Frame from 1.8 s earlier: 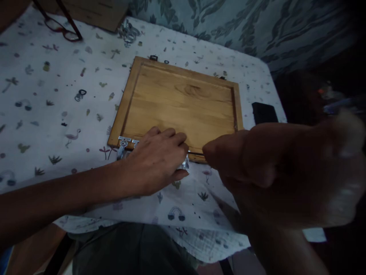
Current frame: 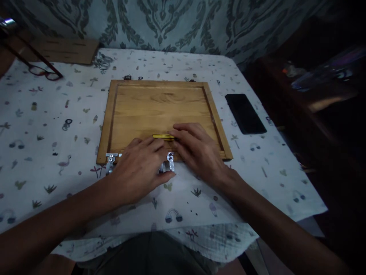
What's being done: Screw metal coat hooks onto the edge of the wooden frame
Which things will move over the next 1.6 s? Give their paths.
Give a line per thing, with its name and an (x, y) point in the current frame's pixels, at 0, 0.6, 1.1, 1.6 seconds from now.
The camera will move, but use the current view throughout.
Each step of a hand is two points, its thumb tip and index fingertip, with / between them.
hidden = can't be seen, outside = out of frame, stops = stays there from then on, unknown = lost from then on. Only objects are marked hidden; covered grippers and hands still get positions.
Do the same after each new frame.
left hand: (172, 170)/(166, 157) (171, 169)/(164, 159) (169, 170)/(162, 158) (168, 150)/(162, 145)
right hand: (177, 144)/(167, 137) (186, 168)/(172, 161) (185, 166)/(173, 162) (185, 165)/(173, 162)

